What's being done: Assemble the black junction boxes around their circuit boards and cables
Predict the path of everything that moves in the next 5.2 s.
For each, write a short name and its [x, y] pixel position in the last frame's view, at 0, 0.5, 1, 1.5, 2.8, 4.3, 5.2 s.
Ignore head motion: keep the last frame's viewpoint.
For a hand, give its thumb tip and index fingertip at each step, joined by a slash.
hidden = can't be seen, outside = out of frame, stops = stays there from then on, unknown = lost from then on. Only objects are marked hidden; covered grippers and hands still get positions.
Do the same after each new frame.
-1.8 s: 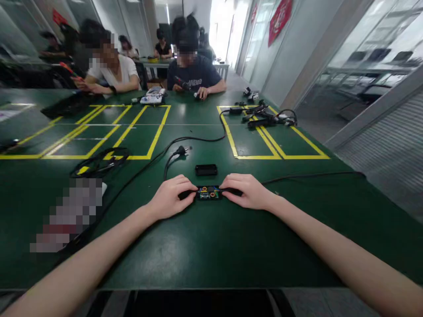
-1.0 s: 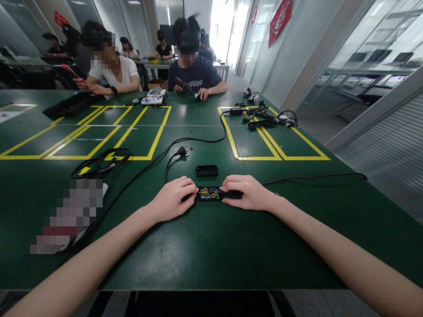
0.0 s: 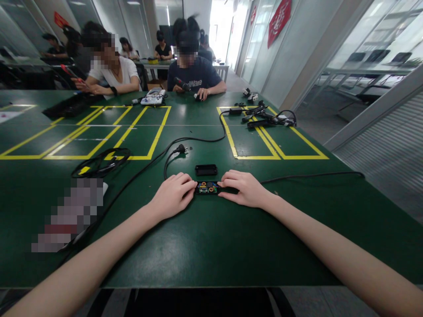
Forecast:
black junction box cover: [206, 170] [205, 169] [208, 178] [208, 179] [209, 179] [208, 183] [208, 187]
left hand: [194, 188]/[195, 191] [202, 198]/[200, 174] [200, 196]/[203, 184] [200, 196]/[203, 184] [200, 196]/[202, 184] [200, 195]/[199, 191] [200, 197]/[204, 183]
right hand: [219, 194]/[219, 191] [216, 187]/[211, 171] [220, 180]/[217, 183] [221, 179]/[220, 179] [222, 181]/[220, 177] [218, 186]/[218, 184] [219, 193]/[220, 193]

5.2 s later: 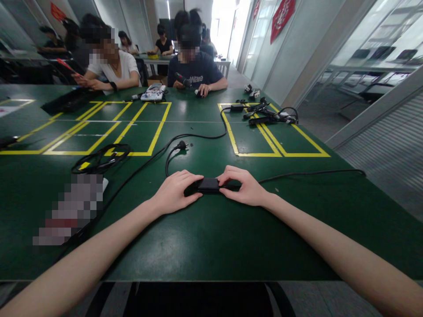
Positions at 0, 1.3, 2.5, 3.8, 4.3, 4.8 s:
black junction box cover: [209, 183] [210, 181] [209, 184] [210, 191] [210, 188] [282, 130]
black junction box base: [209, 191] [210, 187] [209, 190] [210, 197] [211, 195] [274, 134]
left hand: [200, 194]/[204, 180] [204, 189]/[203, 179] [210, 193]/[207, 181] [209, 198]/[202, 192] [209, 196]/[205, 188] [202, 192]/[206, 188]
right hand: [220, 189]/[220, 189] [219, 187]/[212, 180] [219, 189]/[209, 182] [214, 204]/[203, 187] [215, 200]/[200, 188] [275, 138]/[282, 121]

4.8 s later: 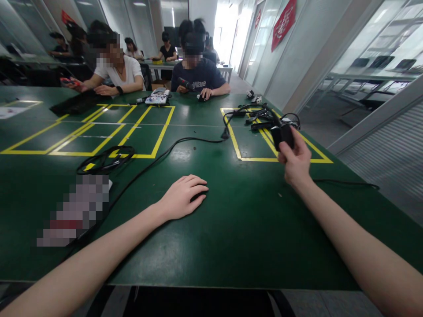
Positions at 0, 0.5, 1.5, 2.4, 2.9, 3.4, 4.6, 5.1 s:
circuit board with black cables: hidden hidden [290, 154] [251, 172] [220, 186] [215, 193] [213, 193] [211, 188]
black junction box cover: [286, 136] [290, 151] hidden hidden hidden [215, 184] [210, 179] [210, 175]
black junction box base: [278, 139] [289, 156] [286, 158] [247, 180] [214, 198] [215, 216] [217, 206] [212, 200]
left hand: [205, 195]/[209, 192] [205, 196]/[209, 193] [204, 196]/[209, 193] [204, 197]/[210, 193] [208, 200]/[214, 188] [211, 207]/[216, 185] [203, 192]/[205, 187] [202, 188]/[206, 184]
right hand: [278, 144]/[285, 126] [282, 155]/[288, 147] [302, 152]/[305, 152] unknown

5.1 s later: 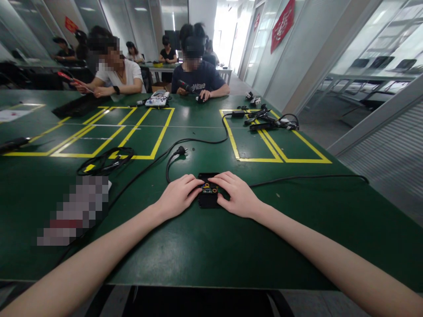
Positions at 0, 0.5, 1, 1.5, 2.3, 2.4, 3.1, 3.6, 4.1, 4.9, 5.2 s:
circuit board with black cables: [210, 188] [210, 188] [212, 195] [212, 199] stops
black junction box cover: [208, 176] [212, 175] [213, 176] [213, 176] [213, 176] [213, 176] [213, 176] [213, 179] [212, 185] [213, 186] [213, 188]
left hand: [200, 189]/[204, 185] [200, 186]/[204, 184] [200, 193]/[203, 194] [199, 198]/[202, 200] [204, 208]/[201, 201] [203, 207]/[200, 201] [203, 208]/[201, 200] [204, 210]/[206, 181] [203, 208]/[206, 187] [203, 206]/[205, 190] [203, 206]/[198, 196]
right hand: [218, 193]/[206, 183] [224, 187]/[215, 178] [225, 195]/[226, 197] [225, 197]/[226, 200] [226, 203]/[224, 200] [227, 201]/[224, 201] [225, 192]/[221, 194] [222, 188]/[217, 188] [223, 186]/[218, 181] [223, 188]/[217, 181] [224, 186]/[218, 185]

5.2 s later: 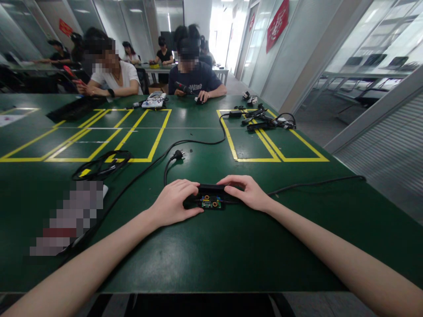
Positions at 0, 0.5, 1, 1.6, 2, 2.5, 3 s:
black junction box cover: [211, 190] [212, 199] [211, 196] [211, 198] [211, 199] stops
left hand: [201, 208]/[196, 199] [201, 207]/[203, 196] [204, 203]/[208, 190] [206, 205]/[207, 197] stops
right hand: [222, 188]/[216, 187] [224, 189]/[215, 188] [217, 204]/[211, 196] [215, 205]/[212, 198] [214, 206]/[212, 198] [216, 206]/[212, 198] [215, 206]/[209, 197]

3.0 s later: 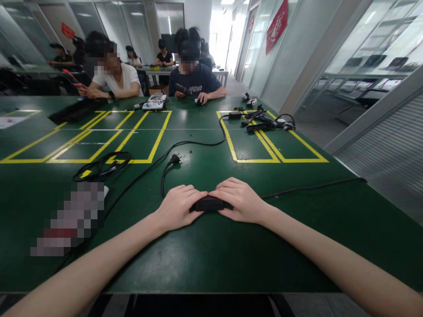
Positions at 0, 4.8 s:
black junction box base: [210, 209] [276, 156]
left hand: [206, 207]/[208, 196] [195, 198]/[199, 191]
right hand: [215, 206]/[208, 198] [278, 157]/[283, 156]

